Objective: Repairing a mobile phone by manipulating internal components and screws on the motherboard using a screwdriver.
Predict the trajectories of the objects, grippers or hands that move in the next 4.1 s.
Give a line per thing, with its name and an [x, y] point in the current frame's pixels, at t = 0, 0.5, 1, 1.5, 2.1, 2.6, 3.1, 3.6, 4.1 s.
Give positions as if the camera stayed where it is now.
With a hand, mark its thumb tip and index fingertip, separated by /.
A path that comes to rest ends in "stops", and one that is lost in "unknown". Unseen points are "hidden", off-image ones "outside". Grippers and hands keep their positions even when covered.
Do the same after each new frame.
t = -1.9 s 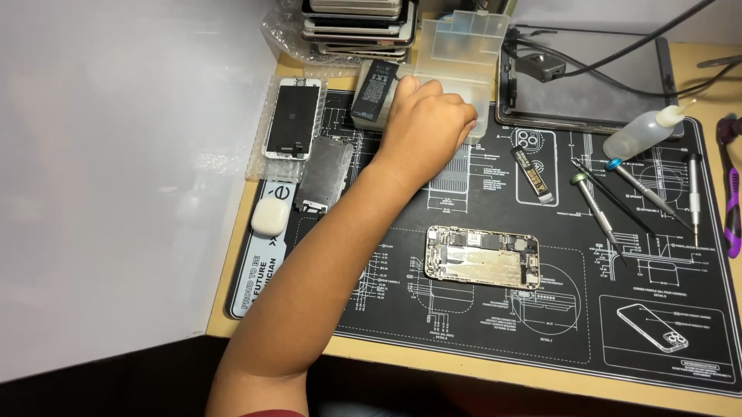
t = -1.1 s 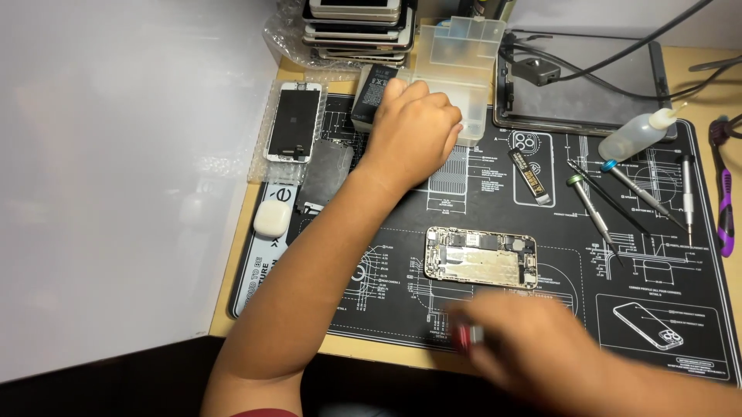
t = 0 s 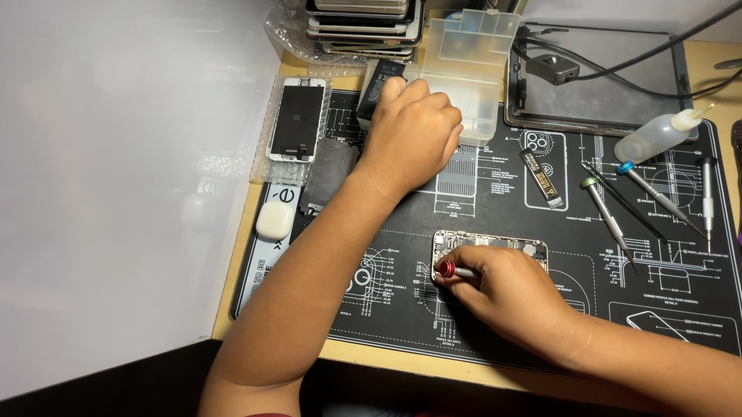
red-capped silver screwdriver: [459, 271] [461, 276] [457, 281] [458, 277] [453, 273] [500, 223] [518, 195] [551, 181] [552, 181]
left hand: [460, 124]/[444, 133] [461, 124]/[444, 133] [460, 128]/[444, 134] [462, 126]/[446, 132] [464, 127]/[447, 133] [484, 143]/[483, 138] [491, 168]/[502, 160] [474, 143]/[493, 133] [475, 116]/[478, 113]
right hand: [454, 284]/[445, 279] [457, 286]/[441, 267] [458, 290]/[438, 269] [458, 285]/[442, 276] [457, 284]/[446, 276] [472, 234]/[474, 233] [483, 204]/[486, 210] [517, 178]/[514, 168] [522, 174]/[518, 168]

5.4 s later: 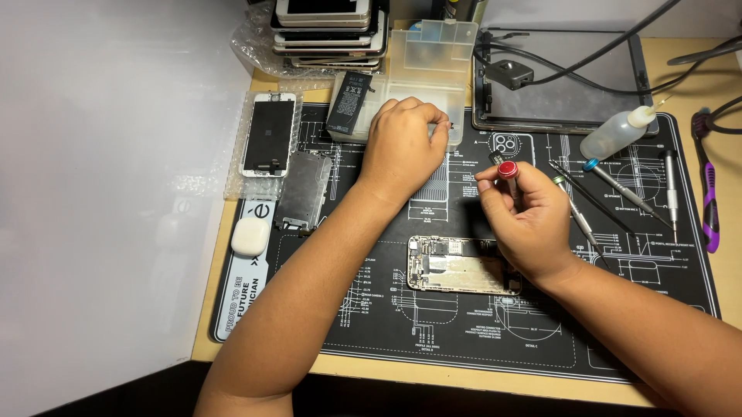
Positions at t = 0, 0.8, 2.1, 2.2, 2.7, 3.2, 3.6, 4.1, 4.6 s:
red-capped silver screwdriver: [511, 185] [509, 187] [432, 255] [432, 256] [427, 259] [418, 269] [416, 267] [419, 269] [422, 262]
left hand: [442, 123]/[441, 125] [442, 123]/[441, 125] [401, 273]/[399, 240] [401, 274]/[399, 240] [400, 275]/[398, 237] [401, 273]/[401, 241] [403, 267]/[402, 241] [400, 273]/[401, 243] [401, 274]/[400, 239]
right hand: [483, 182]/[478, 176] [483, 185]/[477, 178] [417, 271]/[429, 232] [415, 272]/[425, 234] [413, 274]/[420, 236] [417, 279]/[410, 256] [413, 281]/[404, 247] [416, 281]/[410, 253] [419, 274]/[416, 242]

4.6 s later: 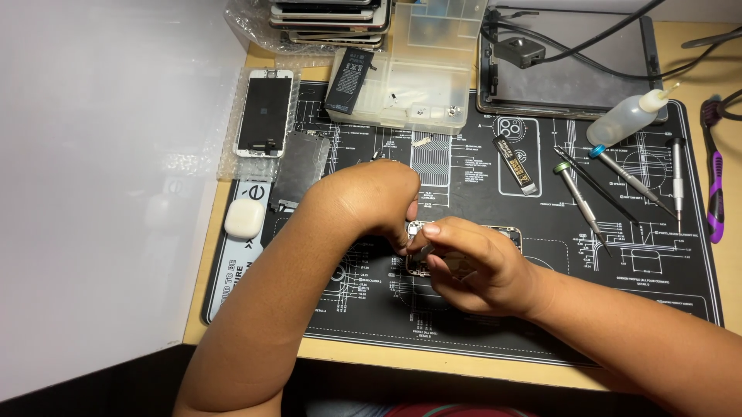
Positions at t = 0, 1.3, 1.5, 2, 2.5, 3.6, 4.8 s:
red-capped silver screwdriver: [423, 247] [512, 134] [509, 133] [511, 133] [529, 130] [545, 142] [558, 147]
left hand: [399, 260]/[400, 225] [452, 120]/[447, 119] [451, 120]/[447, 119] [453, 116]/[448, 115] [456, 113]/[447, 113] [445, 104]/[435, 107] [455, 117]/[445, 116]
right hand: [420, 259]/[419, 226] [499, 133]/[506, 124] [496, 133]/[503, 122] [499, 131]/[505, 121] [516, 127]/[526, 118] [526, 136]/[540, 129] [548, 145]/[556, 137]

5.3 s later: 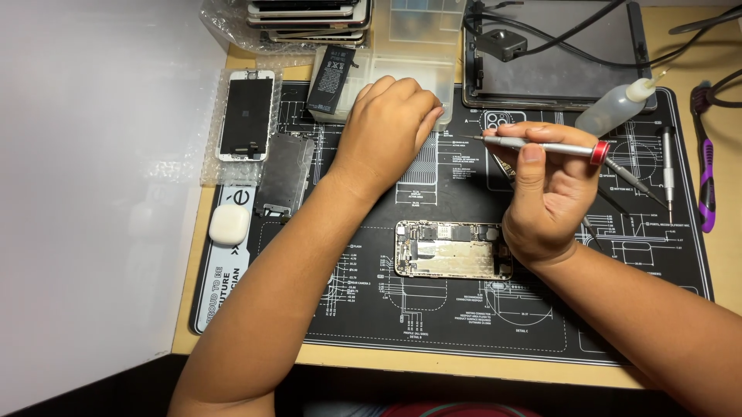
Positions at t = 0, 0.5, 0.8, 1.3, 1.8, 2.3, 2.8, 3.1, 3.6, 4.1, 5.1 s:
red-capped silver screwdriver: [541, 146] [529, 175] [461, 231] [445, 273] [427, 275] [414, 276] [415, 276] [414, 280] [408, 277] [406, 279] [527, 227]
left hand: [437, 112]/[432, 111] [400, 231]/[397, 217] [391, 247]/[390, 222] [390, 247]/[390, 224] [396, 236]/[392, 227] [394, 236]/[392, 226] [394, 237]/[390, 226] [393, 238]/[392, 228] [397, 238]/[392, 226] [394, 237]/[392, 227] [386, 237]/[392, 224]
right hand: [533, 145]/[538, 135] [512, 180]/[495, 175] [445, 229]/[443, 220] [430, 262]/[432, 250] [426, 260]/[414, 253] [426, 269]/[416, 257] [422, 271]/[420, 257] [421, 275]/[422, 266] [412, 276]/[415, 263] [418, 267]/[416, 261] [508, 233]/[473, 216]

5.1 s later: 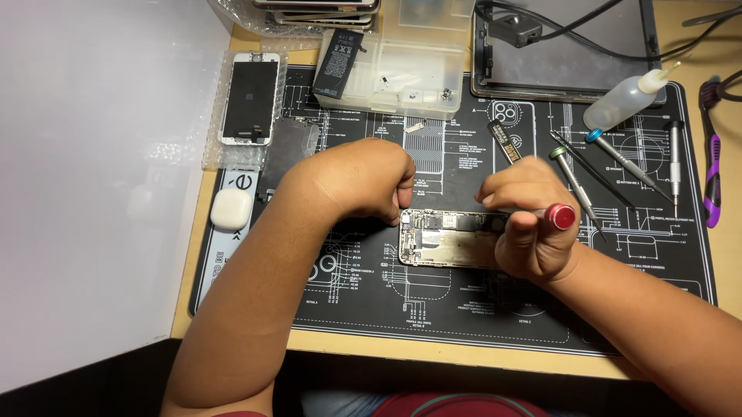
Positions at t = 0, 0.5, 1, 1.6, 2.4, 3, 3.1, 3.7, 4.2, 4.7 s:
red-capped silver screwdriver: [538, 214] [459, 207] [430, 211] [421, 215] [416, 219] [435, 205] [436, 198] [428, 204] [423, 202] [421, 207]
right hand: [520, 219]/[482, 203] [434, 217]/[473, 147] [415, 224]/[429, 182] [414, 224]/[421, 194] [418, 225]/[415, 202] [420, 218]/[441, 174] [420, 215]/[442, 167] [421, 211]/[428, 174] [414, 211]/[417, 176] [416, 212]/[419, 180]

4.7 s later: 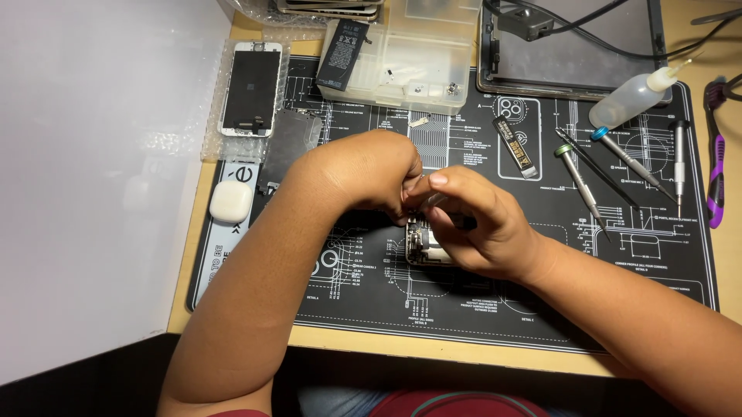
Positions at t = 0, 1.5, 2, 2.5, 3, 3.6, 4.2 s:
red-capped silver screwdriver: [429, 202] [439, 192] [463, 180] [493, 169] stops
left hand: [401, 224]/[397, 206] [402, 225]/[396, 210] [406, 228]/[401, 215] [410, 218]/[401, 200] [404, 209]/[396, 207] [408, 210]/[394, 212] [400, 226]/[405, 216]
right hand: [422, 207]/[428, 174] [426, 207]/[447, 150] [452, 195]/[494, 131] [477, 184]/[532, 129] [475, 182]/[528, 128] stops

